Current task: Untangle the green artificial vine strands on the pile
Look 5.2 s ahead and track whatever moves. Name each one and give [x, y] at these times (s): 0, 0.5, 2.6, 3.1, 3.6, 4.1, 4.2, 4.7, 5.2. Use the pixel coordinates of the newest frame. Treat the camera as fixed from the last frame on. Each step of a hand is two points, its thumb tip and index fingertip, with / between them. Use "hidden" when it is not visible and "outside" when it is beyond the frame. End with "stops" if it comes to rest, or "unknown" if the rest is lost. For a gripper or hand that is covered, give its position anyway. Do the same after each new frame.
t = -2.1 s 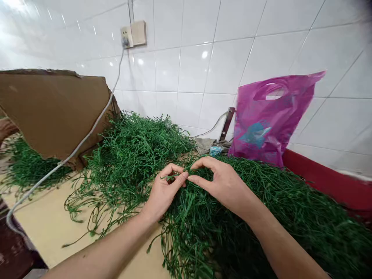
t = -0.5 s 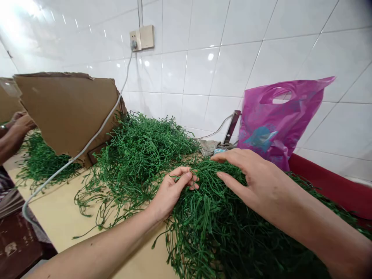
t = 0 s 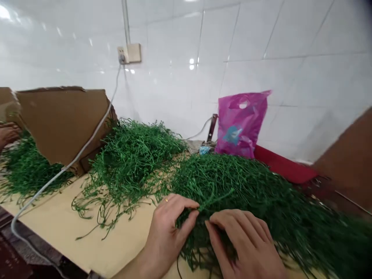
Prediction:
green artificial vine strand: [201, 211] [218, 239] [185, 189] [184, 197] [185, 197] [181, 200] [180, 202] [180, 200] [176, 207]
left hand: [194, 210]/[199, 211] [207, 240]/[218, 239] [182, 194]/[185, 191] [183, 196]/[186, 199] [180, 200]/[184, 198] [180, 199]/[180, 207] [180, 201]/[179, 209] [179, 199]/[179, 207] [181, 205]/[177, 213]
right hand: [210, 225]/[208, 221] [220, 242]/[215, 240] unknown

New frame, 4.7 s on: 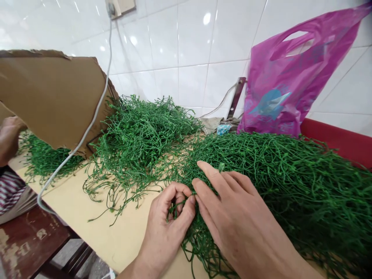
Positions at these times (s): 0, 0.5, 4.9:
green artificial vine strand: [194, 195] [188, 201] [185, 206]
left hand: [192, 194]/[192, 203] [194, 200]/[190, 210] [191, 203]/[195, 197]
right hand: [205, 197]/[194, 191] [198, 200]/[188, 199] unknown

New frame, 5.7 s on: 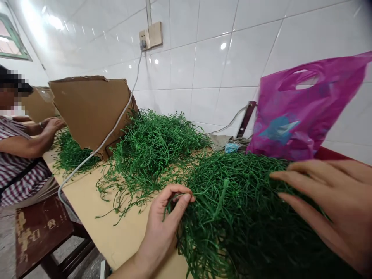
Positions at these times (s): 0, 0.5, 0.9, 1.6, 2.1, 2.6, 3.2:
green artificial vine strand: [196, 197] [201, 204] [196, 202] [199, 202] [199, 203] [188, 199] [200, 216]
left hand: [190, 195]/[191, 195] [192, 197]/[192, 197] [190, 196]/[190, 196] [196, 202]/[195, 200] [191, 199]/[183, 209] [185, 197]/[184, 201] [198, 214]/[201, 221]

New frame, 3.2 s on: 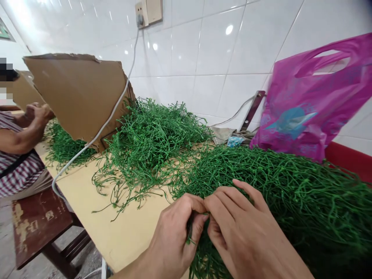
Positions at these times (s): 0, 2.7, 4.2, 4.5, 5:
green artificial vine strand: [205, 215] [202, 211] [204, 205] [205, 208] [229, 196]
left hand: [202, 213]/[206, 220] [201, 213]/[211, 209] [199, 204]/[201, 207] [198, 205]/[201, 219] [199, 212]/[203, 226]

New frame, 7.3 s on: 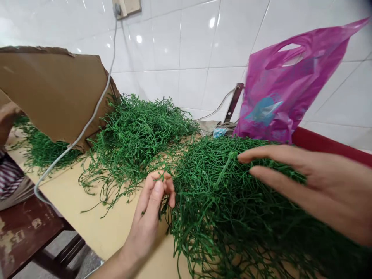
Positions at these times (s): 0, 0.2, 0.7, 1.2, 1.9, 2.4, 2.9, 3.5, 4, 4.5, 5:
green artificial vine strand: [171, 184] [197, 191] [242, 153] [251, 139] [219, 158] [226, 151] [225, 159] [225, 155] [231, 162] [231, 163] [227, 161]
left hand: [157, 180]/[170, 180] [146, 180]/[167, 178] [137, 171]/[165, 162] [243, 150]/[246, 137] [225, 164]/[225, 169] [216, 154]/[220, 166] [222, 162]/[221, 172] [219, 154]/[215, 170] [218, 159]/[213, 174] [222, 169]/[224, 174] [221, 166]/[219, 169]
right hand: [247, 186]/[238, 169] [203, 191]/[199, 180] [248, 135]/[239, 147] [270, 134]/[252, 130] [250, 140]/[237, 138] [239, 147]/[236, 152] [236, 149]/[227, 142] [236, 144]/[236, 155] [242, 144]/[239, 150] [249, 143]/[238, 155] [232, 155]/[237, 154]

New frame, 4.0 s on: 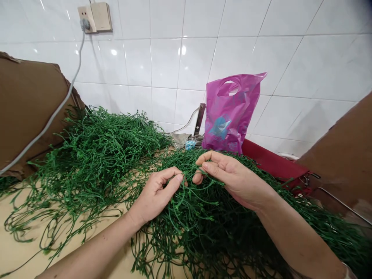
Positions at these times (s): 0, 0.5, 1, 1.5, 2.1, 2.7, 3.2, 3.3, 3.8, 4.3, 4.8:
green artificial vine strand: [193, 177] [194, 178] [191, 176] [192, 172] [200, 168] [219, 157] [182, 164] [163, 161] [183, 168] [184, 171] [184, 166]
left hand: [182, 175]/[180, 190] [187, 184]/[190, 188] [186, 182]/[186, 184] [190, 181]/[186, 183] [186, 178]/[189, 178] [151, 149]/[156, 161] unknown
right hand: [199, 161]/[199, 166] [205, 159]/[199, 170] [194, 171]/[198, 169] [192, 162]/[194, 169] [213, 155]/[211, 162] [216, 149]/[213, 153] [213, 152]/[211, 153] [226, 146]/[221, 144] [195, 169]/[185, 158] [194, 172]/[183, 168] [198, 165]/[192, 168]

